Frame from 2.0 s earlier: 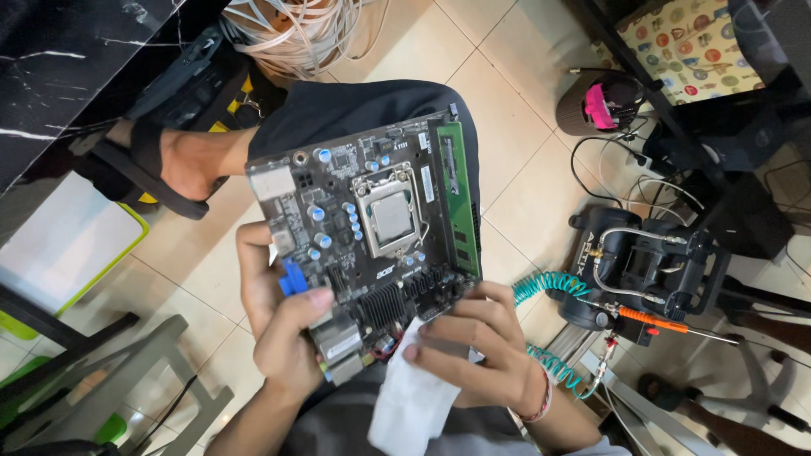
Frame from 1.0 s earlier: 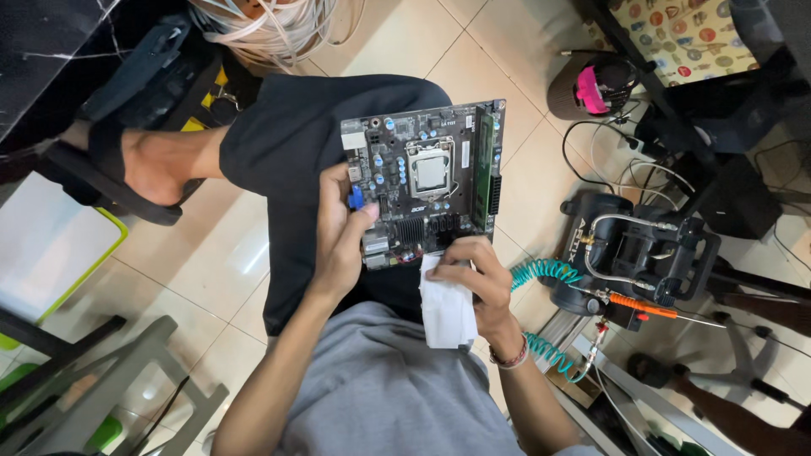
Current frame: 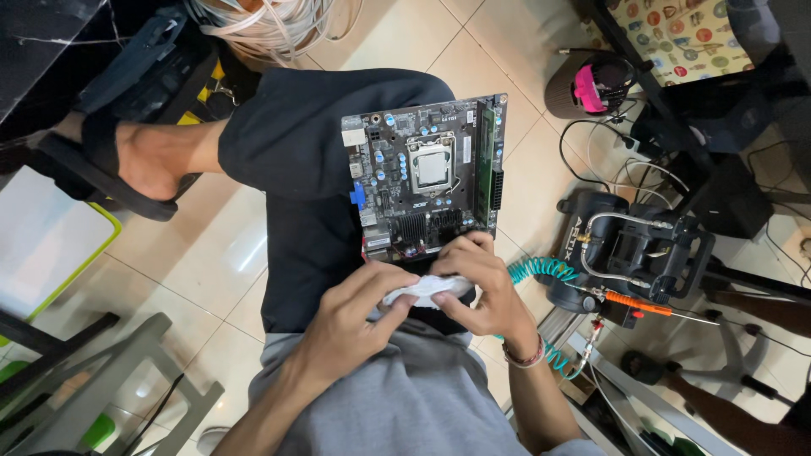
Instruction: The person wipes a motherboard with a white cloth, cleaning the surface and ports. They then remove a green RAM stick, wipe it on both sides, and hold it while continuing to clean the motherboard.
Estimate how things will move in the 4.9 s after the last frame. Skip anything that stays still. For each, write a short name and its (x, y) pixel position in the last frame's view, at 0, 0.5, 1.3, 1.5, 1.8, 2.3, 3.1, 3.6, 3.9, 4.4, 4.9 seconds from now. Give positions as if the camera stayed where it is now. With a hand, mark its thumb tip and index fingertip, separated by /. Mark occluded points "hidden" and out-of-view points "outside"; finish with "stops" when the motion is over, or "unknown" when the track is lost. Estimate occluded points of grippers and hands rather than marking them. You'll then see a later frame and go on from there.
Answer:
white cloth: (426, 291) (422, 304) (424, 290) (420, 281) (423, 277) (422, 274) (424, 269) stops
left hand: (409, 292)/(412, 272) (396, 287)/(428, 276) (390, 273)/(406, 271) (391, 270)/(407, 266) (394, 268)/(407, 266) (394, 266)/(405, 263) (392, 261)/(401, 261) (387, 266)/(392, 272) (390, 264)/(401, 260) (399, 272)/(412, 265) (394, 267)/(402, 261)
right hand: (428, 286)/(434, 284) (430, 292)/(437, 295) (434, 293)/(421, 268) (424, 285)/(423, 258) (427, 275)/(421, 261) (424, 273)/(422, 256) (429, 263)/(428, 252) stops

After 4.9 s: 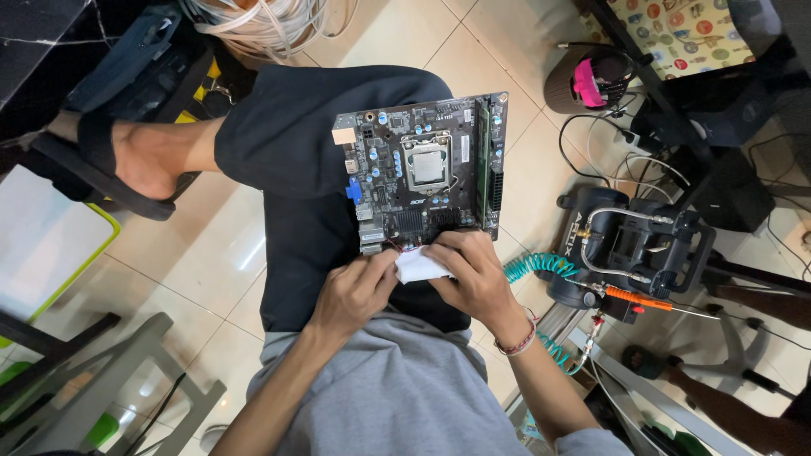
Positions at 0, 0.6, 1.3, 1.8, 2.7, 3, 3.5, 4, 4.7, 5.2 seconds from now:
white cloth: (422, 265) (419, 263) (422, 263) (417, 261) (424, 269) (428, 270) (424, 263) (425, 259) (425, 260) (445, 286)
right hand: (422, 259)/(424, 249) (421, 272)/(423, 248) (418, 263)/(423, 245) (420, 252)/(421, 243) (422, 265)/(424, 256) (425, 260)/(427, 256) (422, 249)/(422, 244) (427, 251)/(422, 249) (425, 250)/(425, 249) (468, 289)/(460, 286)

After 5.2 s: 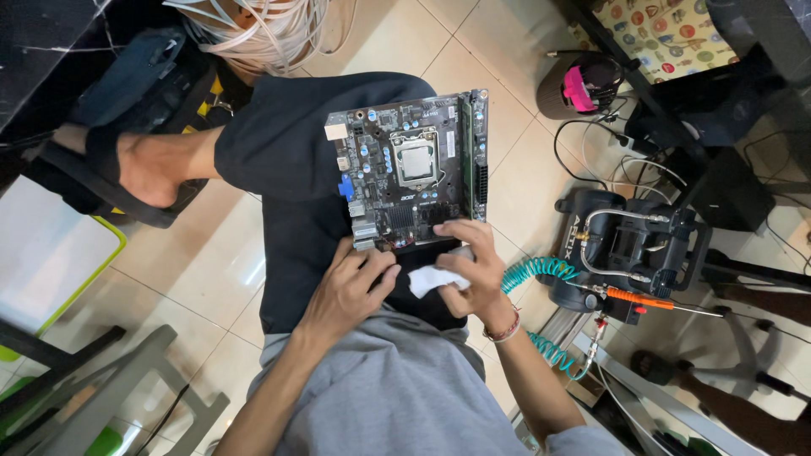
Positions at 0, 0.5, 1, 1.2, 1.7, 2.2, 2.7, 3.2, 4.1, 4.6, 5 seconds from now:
black motherboard: (411, 170) (411, 171) (409, 170) (409, 169) (403, 179) (400, 193) (399, 224) (405, 240) (401, 250) (380, 218) (382, 213)
white cloth: (437, 277) (494, 271) (495, 276) (504, 271) (508, 211) (504, 221) (526, 183) (473, 168) (468, 186) (478, 250) (485, 243)
left hand: (391, 265)/(389, 266) (392, 268)/(392, 271) (389, 260)/(388, 261) (387, 267)/(375, 273) (378, 229)/(359, 200) (368, 252)/(353, 219) (342, 280)/(342, 230) (357, 296)/(360, 246) (351, 281)/(349, 234) (352, 264)/(316, 220) (363, 268)/(333, 229)
right hand: (459, 279)/(451, 277) (495, 265)/(487, 269) (495, 269)/(487, 274) (529, 231)/(520, 232) (491, 223)/(489, 219) (510, 229)/(506, 223) (530, 195)/(502, 160) (488, 188)/(478, 204) (479, 172)/(499, 212) (454, 259)/(448, 234) (457, 252)/(451, 226)

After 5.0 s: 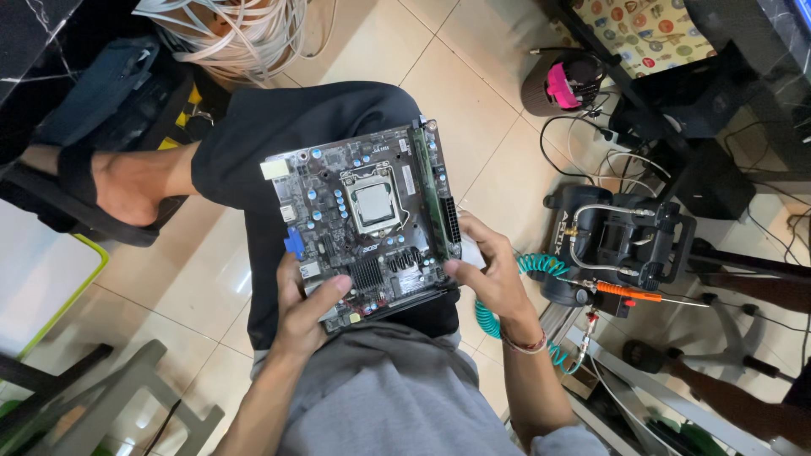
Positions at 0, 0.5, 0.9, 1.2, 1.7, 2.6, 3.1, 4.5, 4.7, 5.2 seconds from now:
black motherboard: (366, 224) (372, 221) (370, 230) (370, 234) (374, 235) (370, 243) (355, 246) (311, 263) (308, 271) (307, 275)
white cloth: (470, 252) (466, 248) (486, 195) (474, 156) (443, 132) (447, 134) (445, 168) (389, 191) stops
left hand: (349, 280)/(317, 241) (359, 291)/(334, 254) (360, 289)/(343, 240) (363, 287)/(347, 233) (355, 297)/(348, 236) (328, 287)/(314, 237) (303, 299)/(281, 243) (280, 322)/(255, 252) (277, 328)/(249, 254) (273, 333)/(253, 266)
right hand: (443, 262)/(436, 235) (453, 259)/(439, 227) (457, 214)/(461, 178) (477, 186)/(450, 153) (445, 164)/(431, 158) (473, 143)/(455, 135) (431, 191)/(440, 171) (373, 331)/(377, 192) (367, 334)/(374, 187) (368, 336)/(368, 198)

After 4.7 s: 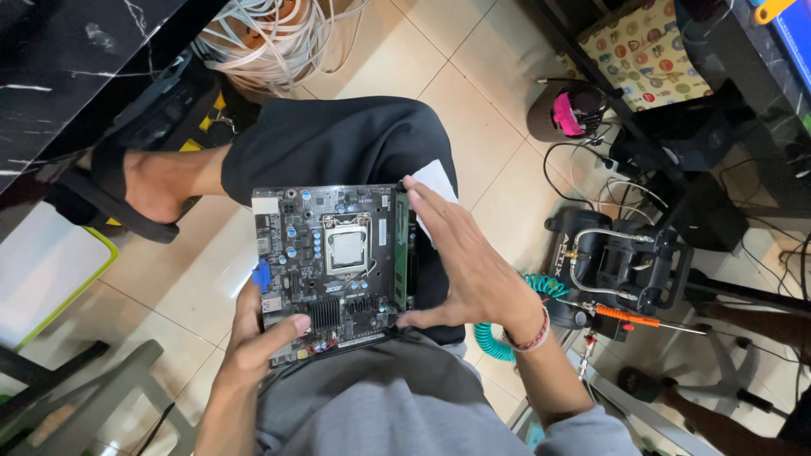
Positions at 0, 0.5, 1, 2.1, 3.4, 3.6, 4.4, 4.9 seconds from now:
black motherboard: (337, 270) (336, 274) (337, 272) (342, 271) (347, 272) (355, 285) (367, 299) (345, 263)
left hand: (302, 324)/(276, 253) (296, 329)/(277, 264) (295, 322)/(276, 271) (299, 322)/(275, 265) (302, 325)/(277, 266) (305, 347)/(295, 277) (301, 336)/(299, 275) (290, 313)/(296, 272)
right hand: (393, 332)/(411, 193) (394, 334)/(407, 201) (396, 328)/(411, 227) (401, 329)/(420, 237) (440, 343)/(456, 224) (474, 217)/(445, 207) (454, 212)/(439, 198) (419, 312)/(413, 227)

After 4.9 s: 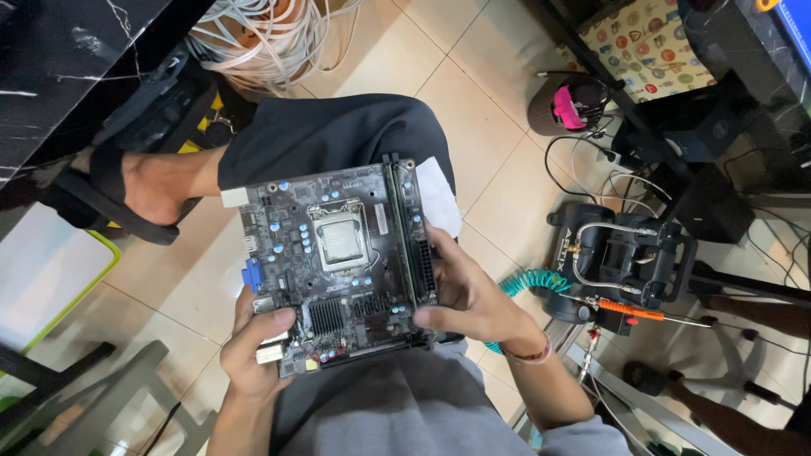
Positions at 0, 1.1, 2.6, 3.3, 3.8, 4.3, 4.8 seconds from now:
black motherboard: (340, 263) (383, 281) (389, 290) (391, 294) (397, 308) stops
left hand: (285, 314)/(291, 272) (326, 329)/(327, 284) (449, 349)/(417, 229) (449, 349)/(424, 241) (376, 258)/(400, 251) (380, 252)/(393, 242) (376, 255)/(388, 259)
right hand: (414, 311)/(407, 226) (473, 251)/(446, 241) (439, 264)/(400, 254) (441, 266)/(406, 253) (421, 266)/(400, 280) (414, 243)/(413, 267) (415, 251)/(407, 275)

